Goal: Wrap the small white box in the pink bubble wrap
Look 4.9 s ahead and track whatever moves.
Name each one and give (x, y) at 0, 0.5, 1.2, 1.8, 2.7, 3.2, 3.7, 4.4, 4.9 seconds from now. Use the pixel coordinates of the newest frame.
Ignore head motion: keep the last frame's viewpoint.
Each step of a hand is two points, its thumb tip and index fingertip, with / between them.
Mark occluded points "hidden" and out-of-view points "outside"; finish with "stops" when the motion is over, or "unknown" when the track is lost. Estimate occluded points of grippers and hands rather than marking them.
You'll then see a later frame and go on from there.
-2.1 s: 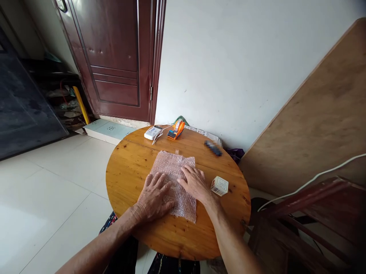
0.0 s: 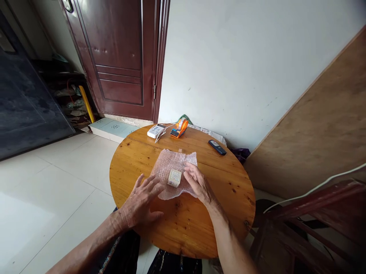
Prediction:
pink bubble wrap sheet: (174, 174) (178, 170) (179, 174) (180, 175) (174, 169) (179, 176) (178, 178) (181, 174) (180, 179)
left hand: (161, 211)/(165, 188) (170, 176)/(169, 177) (169, 178)/(169, 178) (168, 179)/(173, 170) (162, 172)/(163, 167) (166, 191)/(168, 182) (163, 193)/(163, 197) (174, 173)/(175, 173) (172, 179)/(173, 180)
right hand: (184, 172)/(184, 163) (185, 184)/(184, 167) (181, 178)/(183, 181) (181, 177)/(183, 181) (173, 185)/(170, 181) (190, 168)/(184, 169) (177, 183)/(173, 171) (186, 178)/(187, 179) (185, 183)/(186, 184)

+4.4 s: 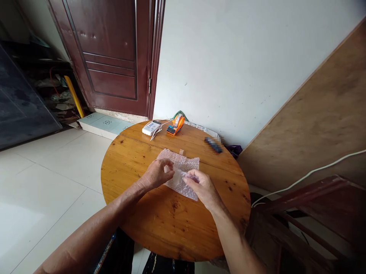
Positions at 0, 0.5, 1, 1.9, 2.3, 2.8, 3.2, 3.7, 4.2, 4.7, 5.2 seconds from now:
pink bubble wrap sheet: (178, 173) (178, 178) (172, 173) (175, 171) (182, 182) (184, 181) (181, 178) stops
left hand: (172, 172)/(172, 172) (170, 179)/(170, 180) (169, 176)/(165, 174) (163, 176)/(162, 175) (172, 187)/(176, 189) (173, 188)/(178, 184) (178, 192)/(180, 189) (178, 196)/(180, 180) (175, 191)/(178, 176) (173, 193)/(186, 184) (174, 193)/(185, 184)
right hand: (184, 178)/(185, 178) (183, 183)/(184, 184) (174, 191)/(168, 184) (167, 189)/(166, 180) (188, 190)/(187, 175) (187, 188)/(196, 175) (184, 182)/(190, 170) (185, 182)/(184, 174) (181, 197)/(180, 173) (183, 176)/(178, 167) (178, 165)/(179, 166)

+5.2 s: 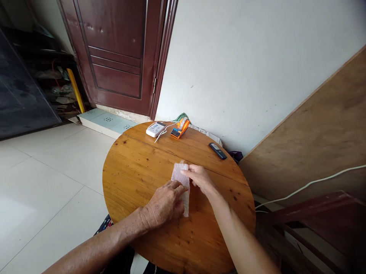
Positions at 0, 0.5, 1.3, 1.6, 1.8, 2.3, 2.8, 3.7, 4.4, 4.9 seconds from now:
pink bubble wrap sheet: (182, 185) (183, 183) (181, 198) (178, 205) (178, 204) (178, 204) (179, 193) (180, 188) (180, 188) (178, 186)
left hand: (177, 201)/(189, 192) (177, 199)/(184, 192) (177, 196)/(178, 186) (175, 199)/(176, 191) (172, 206)/(176, 194) (172, 207)/(181, 189) (184, 186)/(184, 179) (179, 191)/(177, 166) (178, 190)/(177, 180) (179, 187)/(176, 167)
right hand: (182, 170)/(182, 171) (185, 172)/(187, 172) (185, 198)/(182, 199) (186, 211)/(177, 209) (187, 211)/(177, 211) (188, 210)/(177, 208) (181, 177)/(181, 181) (182, 171)/(182, 167) (181, 168)/(182, 164) (181, 170)/(183, 162)

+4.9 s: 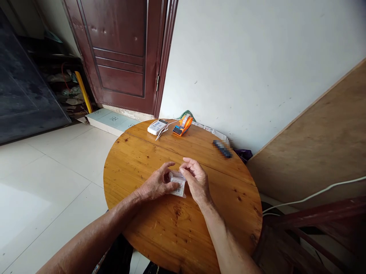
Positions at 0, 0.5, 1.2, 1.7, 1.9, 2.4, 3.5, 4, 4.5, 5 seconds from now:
left hand: (178, 184)/(176, 165) (175, 182)/(173, 161) (176, 185)/(178, 177) stops
right hand: (181, 168)/(183, 160) (180, 172)/(179, 165) (184, 169)/(181, 163) (184, 172)/(180, 171) (183, 172)/(179, 174) (183, 174)/(179, 175) (189, 172)/(183, 171) (185, 175)/(176, 175) (191, 171)/(185, 170) (189, 175)/(184, 172)

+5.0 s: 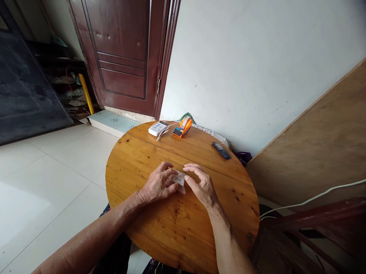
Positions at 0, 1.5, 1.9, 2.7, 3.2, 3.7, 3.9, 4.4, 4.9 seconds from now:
right hand: (188, 175)/(184, 172) (184, 163)/(183, 159) (184, 178)/(175, 172) (189, 182)/(181, 178) (178, 163)/(182, 170) (184, 172)/(180, 176) (185, 177)/(179, 176) (183, 184)/(178, 179) (187, 187)/(180, 179)

